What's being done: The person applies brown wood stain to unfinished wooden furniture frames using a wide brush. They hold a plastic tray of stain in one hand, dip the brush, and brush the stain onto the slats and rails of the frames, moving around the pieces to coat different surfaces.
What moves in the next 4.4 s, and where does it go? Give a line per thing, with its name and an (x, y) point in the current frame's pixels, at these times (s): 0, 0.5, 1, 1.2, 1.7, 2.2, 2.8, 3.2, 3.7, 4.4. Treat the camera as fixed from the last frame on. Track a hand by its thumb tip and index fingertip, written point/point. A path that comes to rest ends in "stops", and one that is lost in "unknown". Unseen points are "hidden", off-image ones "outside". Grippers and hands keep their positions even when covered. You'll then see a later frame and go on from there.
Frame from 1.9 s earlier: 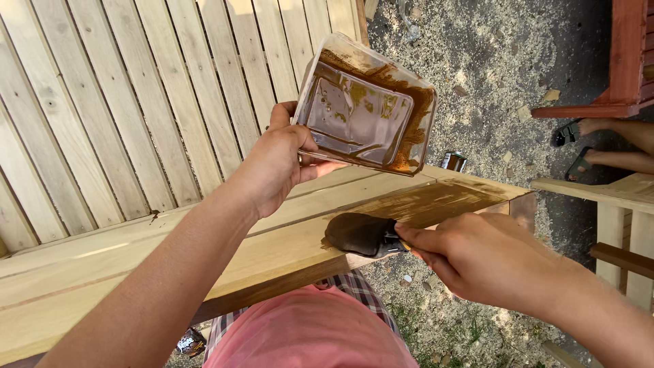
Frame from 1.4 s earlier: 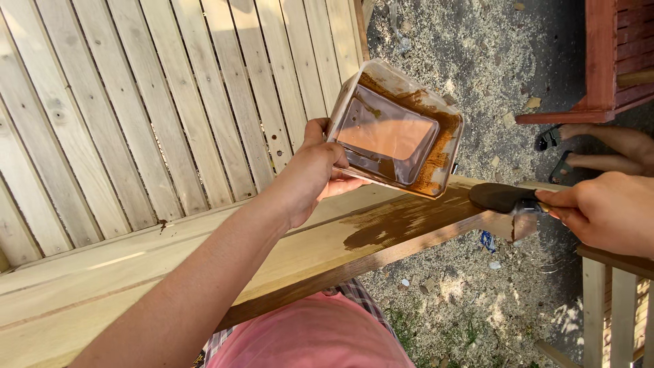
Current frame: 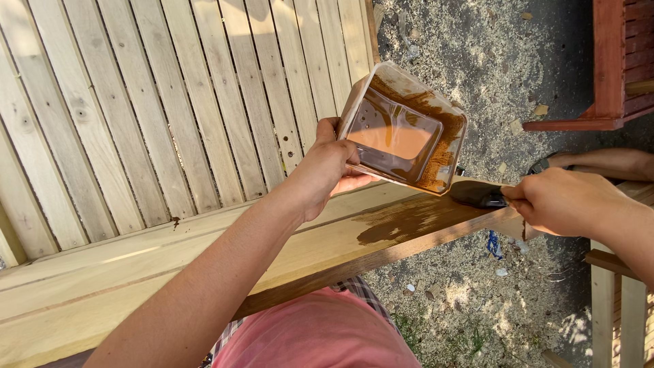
clear plastic stain tray: (402, 130) (404, 118) (374, 105) (374, 102) (358, 130) (345, 133) (338, 132) (328, 123) (328, 124) (322, 140)
cloth-wrapped brush with worn yellow handle: (488, 195) (523, 174) (398, 197) (443, 187) (396, 197) (382, 197) (374, 199) (428, 193) (452, 197) (391, 129)
left hand: (356, 156)/(355, 131) (356, 148)/(353, 120) (340, 151)/(307, 119) (342, 148)/(331, 112) (327, 169)/(306, 138) (311, 165)/(291, 141) (307, 169)/(301, 141) (297, 167)/(288, 131) (296, 172)/(288, 135) (290, 183)/(275, 146)
right hand: (519, 202)/(515, 204) (563, 172)/(543, 168) (425, 187)/(408, 187) (472, 181)/(463, 185) (423, 188)/(406, 191) (409, 185)/(393, 184) (402, 186)/(387, 186) (448, 188)/(431, 190) (478, 189)/(456, 193) (438, 126)/(416, 119)

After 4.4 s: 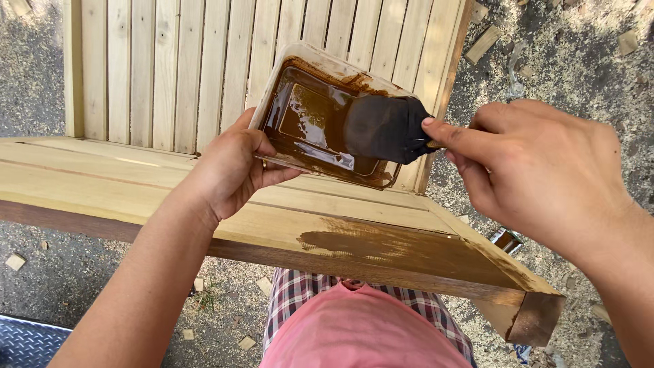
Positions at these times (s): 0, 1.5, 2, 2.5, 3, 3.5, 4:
clear plastic stain tray: (329, 118) (326, 124) (327, 125) (335, 130) (332, 132) (330, 130) (328, 127)
cloth-wrapped brush with worn yellow handle: (407, 131) (433, 244) (398, 233) (372, 225) (365, 219) (346, 221) (408, 229)
left hand: (267, 146)/(278, 105) (260, 152)/(274, 109) (262, 151)/(278, 110) (272, 155)/(289, 115) (270, 156)/(287, 113) (268, 156)/(283, 116) (264, 154)/(280, 118)
right hand: (469, 149)/(445, 130) (474, 245)/(452, 236) (438, 233)/(420, 226) (414, 228)/(399, 222) (401, 219)/(386, 212) (385, 224)/(368, 213) (437, 230)/(421, 222)

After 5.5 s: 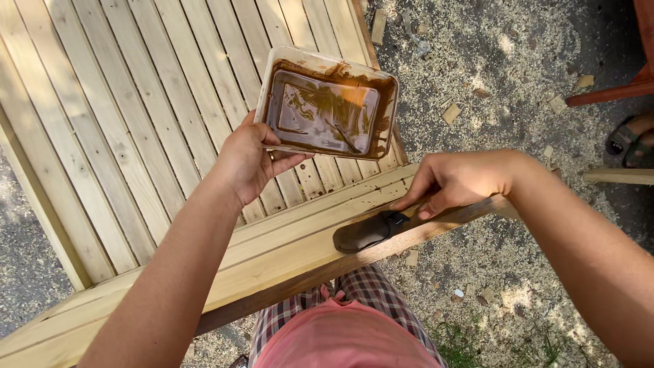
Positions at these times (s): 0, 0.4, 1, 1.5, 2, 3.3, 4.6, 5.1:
clear plastic stain tray: (327, 104) (331, 97) (394, 66) (438, 78) (469, 99) (485, 104) (465, 109) (491, 107)
cloth-wrapped brush with worn yellow handle: (382, 227) (451, 197) (508, 55) (576, 182) (526, 211) (479, 228) (545, 211) (547, 213)
left hand: (275, 138)/(284, 106) (273, 132)/(283, 98) (334, 99)/(338, 77) (389, 109)/(382, 82) (418, 129)/(414, 101) (430, 132)/(427, 113) (414, 142)/(413, 120) (434, 136)/(442, 122)
right hand: (422, 218)/(402, 213) (484, 204)/(468, 195) (528, 117)/(554, 69) (561, 214)/(597, 194) (520, 246)/(536, 229) (486, 268)/(497, 237) (532, 246)/(555, 223) (542, 249)/(557, 228)

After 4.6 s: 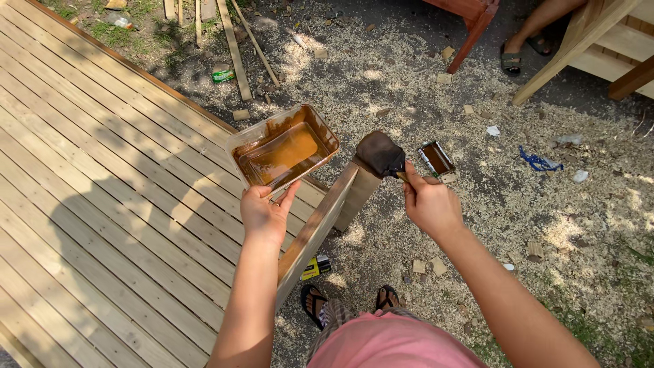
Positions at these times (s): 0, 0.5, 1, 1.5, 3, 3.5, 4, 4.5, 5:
clear plastic stain tray: (283, 150) (294, 140) (323, 131) (415, 99) outside outside outside outside outside
cloth-wrapped brush with worn yellow handle: (390, 163) (397, 161) (401, 178) (579, 115) outside outside outside outside outside
left hand: (267, 188)/(264, 177) (276, 177)/(280, 165) (300, 166)/(300, 155) (389, 126)/(384, 118) outside outside outside outside outside
right hand: (404, 188)/(403, 165) (414, 185)/(414, 165) (416, 206)/(415, 188) (558, 159)/(565, 147) outside outside outside outside outside

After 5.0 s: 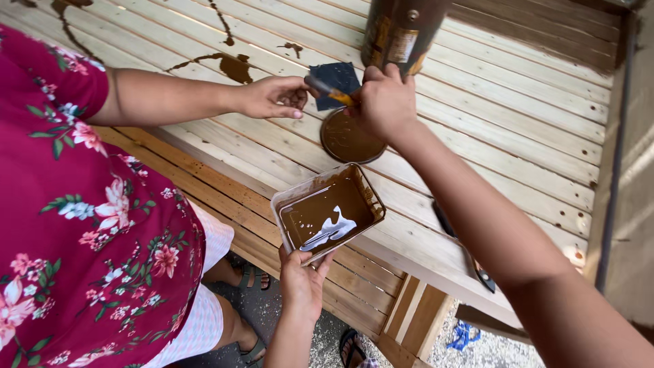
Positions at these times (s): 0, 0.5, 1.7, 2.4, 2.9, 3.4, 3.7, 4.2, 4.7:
clear plastic stain tray: (327, 213) (460, 304) outside hidden hidden hidden hidden hidden hidden
cloth-wrapped brush with yellow and black handle: (343, 99) (616, 328) hidden hidden hidden hidden hidden hidden hidden
left hand: (308, 253)/(299, 232) (412, 330)/(418, 301) outside unknown
right hand: (350, 113)/(359, 104) (555, 296)/(555, 288) unknown

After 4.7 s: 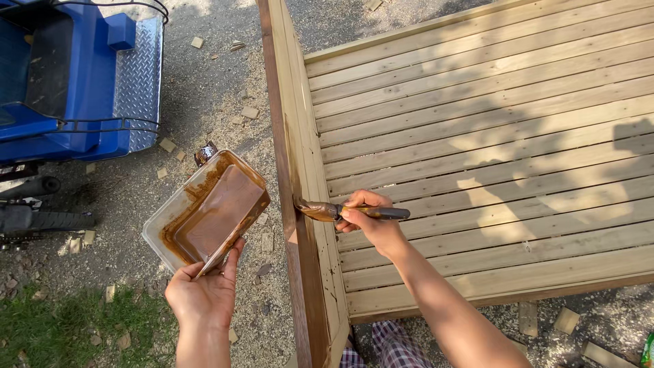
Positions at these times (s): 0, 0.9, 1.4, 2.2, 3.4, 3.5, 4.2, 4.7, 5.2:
clear plastic stain tray: (206, 214) (210, 216) (205, 204) (247, 143) (368, 109) (371, 120) (391, 130) (383, 137) (375, 139)
cloth-wrapped brush with yellow and black handle: (342, 213) (344, 200) (340, 164) (388, 224) (345, 268) (358, 277) (313, 247) (308, 233) (295, 227)
left hand: (197, 266)/(206, 241) (199, 267)/(206, 241) (184, 246)/(201, 225) (209, 172)/(230, 164) (332, 85)/(343, 90) (333, 93)/(345, 99) (360, 93)/(386, 92) (359, 102)/(385, 113) (351, 103)/(375, 115)
right hand: (344, 207)/(346, 208) (348, 190)/(352, 195) (329, 154)/(331, 156) (384, 207)/(388, 211) (350, 252)/(357, 271) (354, 263)/(363, 281) (323, 236)/(320, 247) (319, 228)/(317, 244) (298, 218)/(295, 232)

